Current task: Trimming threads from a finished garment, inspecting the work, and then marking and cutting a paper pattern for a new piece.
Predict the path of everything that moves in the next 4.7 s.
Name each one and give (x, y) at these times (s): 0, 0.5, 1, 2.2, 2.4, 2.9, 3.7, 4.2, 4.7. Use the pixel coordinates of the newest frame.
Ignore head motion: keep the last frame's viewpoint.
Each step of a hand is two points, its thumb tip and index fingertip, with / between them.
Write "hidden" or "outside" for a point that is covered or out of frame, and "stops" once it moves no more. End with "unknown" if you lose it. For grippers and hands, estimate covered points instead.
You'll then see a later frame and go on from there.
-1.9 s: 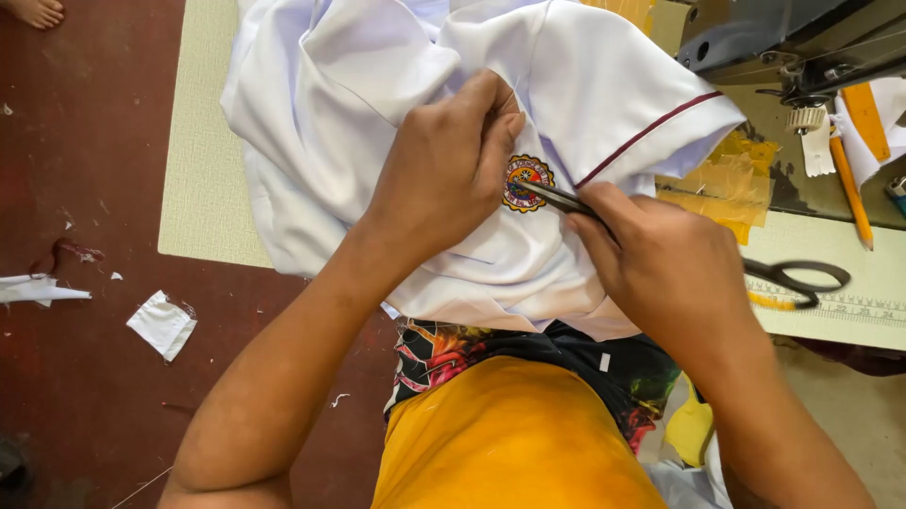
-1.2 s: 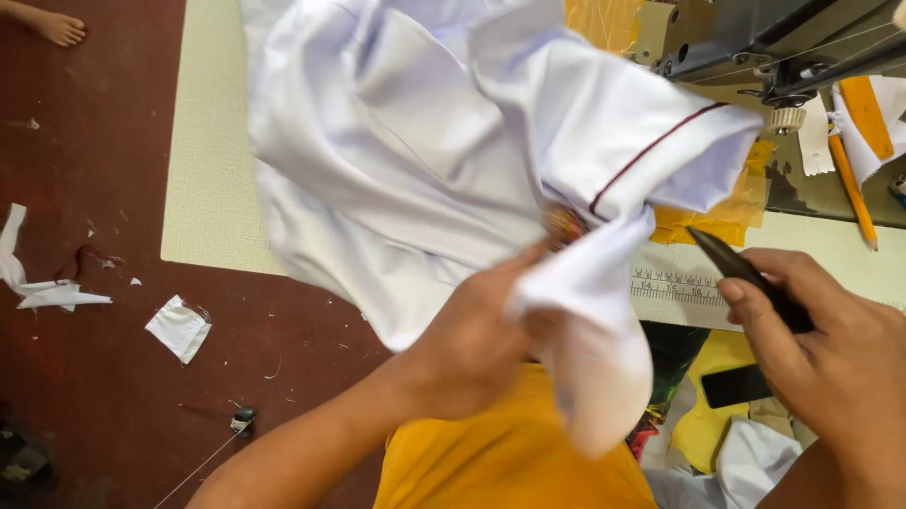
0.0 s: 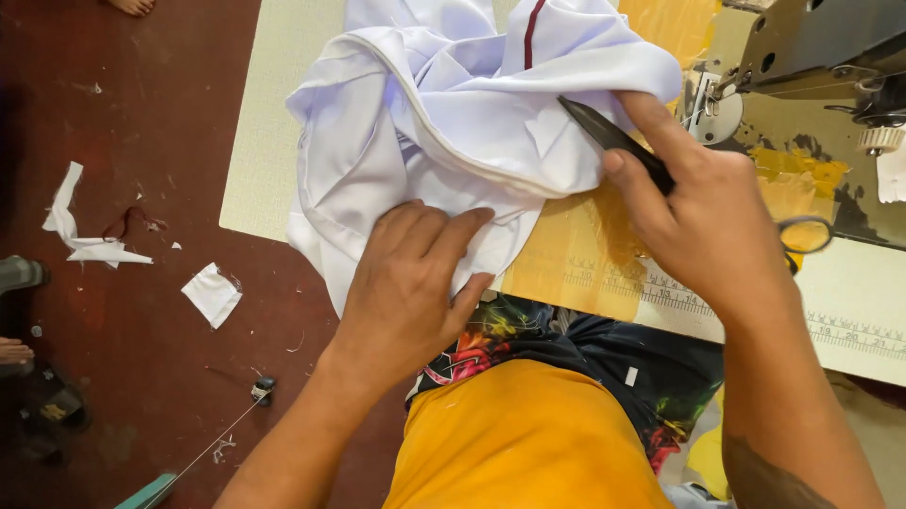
large black tailor's scissors: (679, 187) (666, 316) (645, 303) (658, 314) (656, 311) (632, 315) (644, 316) (749, 303) (798, 241)
left hand: (488, 274)/(484, 216) (507, 243)/(494, 247) (522, 236)/(513, 250) (486, 249)/(496, 257) (495, 246)/(496, 263) (491, 252)/(492, 264) (492, 252)/(496, 265) (499, 227)/(511, 240) (521, 247)/(503, 263)
right hand: (614, 159)/(616, 97) (586, 315)/(605, 297) (573, 298)/(585, 289) (573, 294)/(598, 288) (570, 291)/(593, 291) (545, 305)/(567, 298) (560, 312)/(586, 304) (691, 291)/(713, 270) (755, 203)/(784, 179)

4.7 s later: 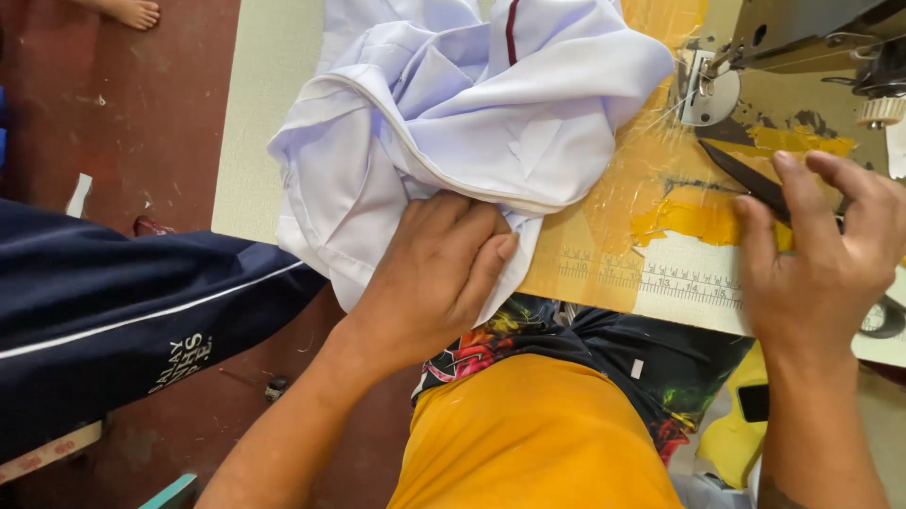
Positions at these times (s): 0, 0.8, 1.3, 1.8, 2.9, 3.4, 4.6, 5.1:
white shirt with maroon trim and badge: (450, 134) (452, 145) (455, 137) (476, 158) (481, 202) (469, 243) (520, 134) (480, 144)
large black tailor's scissors: (800, 219) (821, 229) stops
turquoise lighter: hidden hidden hidden hidden hidden (414, 235) (145, 269) outside
left hand: (505, 238)/(489, 255) (503, 280)/(493, 236) (505, 297)/(509, 247) (434, 175)/(413, 167) (323, 226)/(294, 280) (419, 145)/(377, 98) outside outside
right hand: (754, 182)/(783, 155) (598, 250)/(606, 239) (604, 205)/(616, 208) (698, 254)/(720, 233) unknown

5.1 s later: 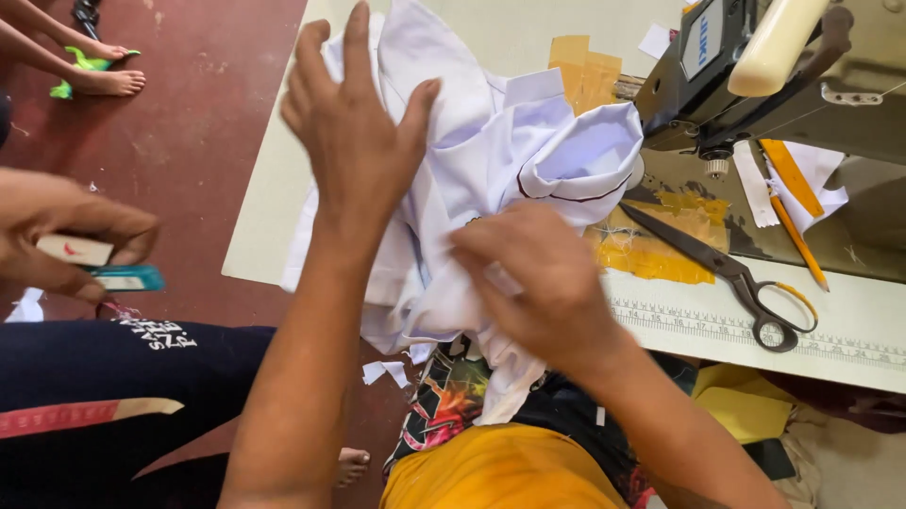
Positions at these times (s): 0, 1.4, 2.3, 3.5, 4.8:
white shirt with maroon trim and badge: (460, 198) (440, 205) (453, 212) (431, 229) (482, 192)
left hand: (433, 87)/(377, 30) (500, 198)/(492, 232) (507, 206)/(500, 234) (145, 251)/(147, 264) (437, 40)/(441, 39)
right hand: (453, 255)/(448, 241) (689, 301)/(697, 292) (736, 326)/(715, 342) (490, 260)/(486, 207) (625, 334)/(612, 318)

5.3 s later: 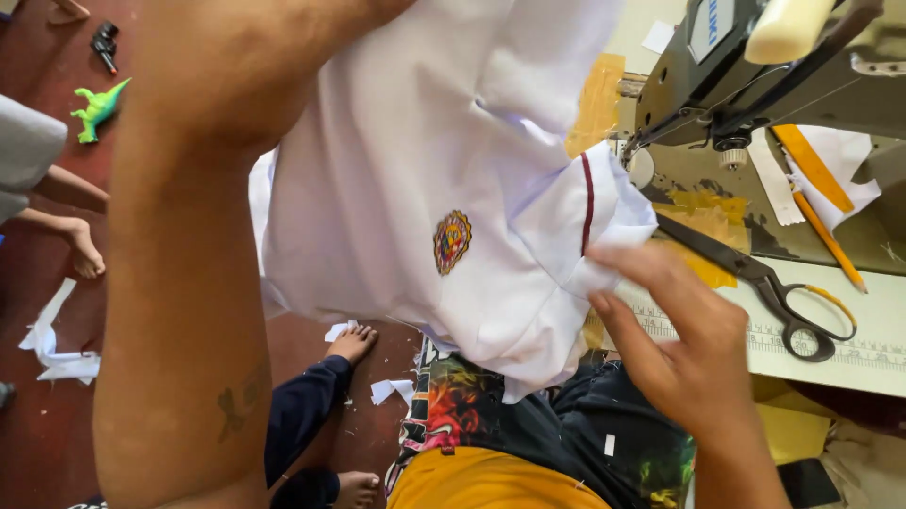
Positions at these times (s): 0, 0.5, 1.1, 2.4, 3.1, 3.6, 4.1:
white shirt with maroon trim and badge: (493, 208) (507, 217) (512, 272) (518, 257) (508, 261) (471, 352) (574, 307)
large black tailor's scissors: (753, 273) (753, 273) (753, 273) (807, 200) (808, 236) stops
right hand: (594, 297)/(598, 256) (793, 378)/(807, 378) (575, 297)/(587, 282) (775, 235)/(772, 195) (627, 353)/(655, 348) outside (680, 271)/(687, 263)

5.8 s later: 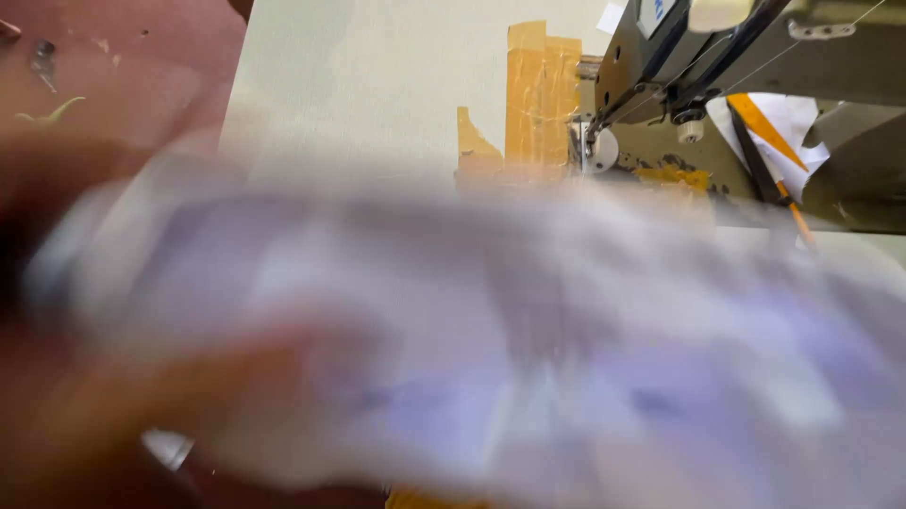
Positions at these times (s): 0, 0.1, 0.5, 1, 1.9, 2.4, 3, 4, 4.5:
white shirt with maroon trim and badge: (495, 339) (517, 254) (483, 245) (488, 248) (490, 251) (514, 250) (506, 259) (497, 262) (495, 255)
left hand: (382, 221)/(246, 161) (409, 120)/(277, 69) (388, 191)/(368, 129) (466, 223)/(434, 235) (317, 168)/(309, 159) (336, 171)/(307, 103) (298, 181)/(282, 153) (423, 135)/(423, 153) (429, 138)/(411, 153)

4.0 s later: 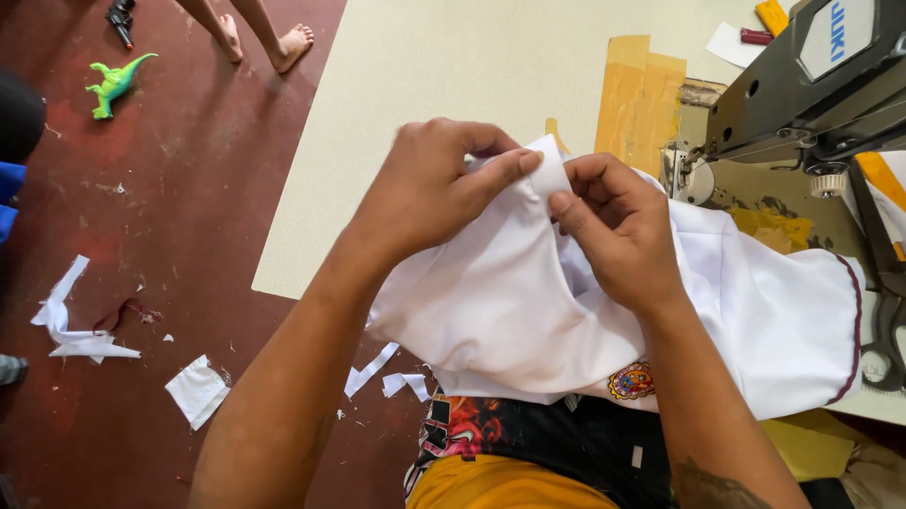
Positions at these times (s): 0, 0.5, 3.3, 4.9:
large black tailor's scissors: (886, 276) (886, 276) (822, 383) (898, 261)
left hand: (533, 156)/(522, 171) (538, 160)/(514, 171) (479, 191)/(478, 192) (515, 168)/(464, 88)
right hand: (555, 197)/(557, 189) (535, 210)/(555, 233) (789, 377)/(779, 362) (845, 303)/(845, 290)

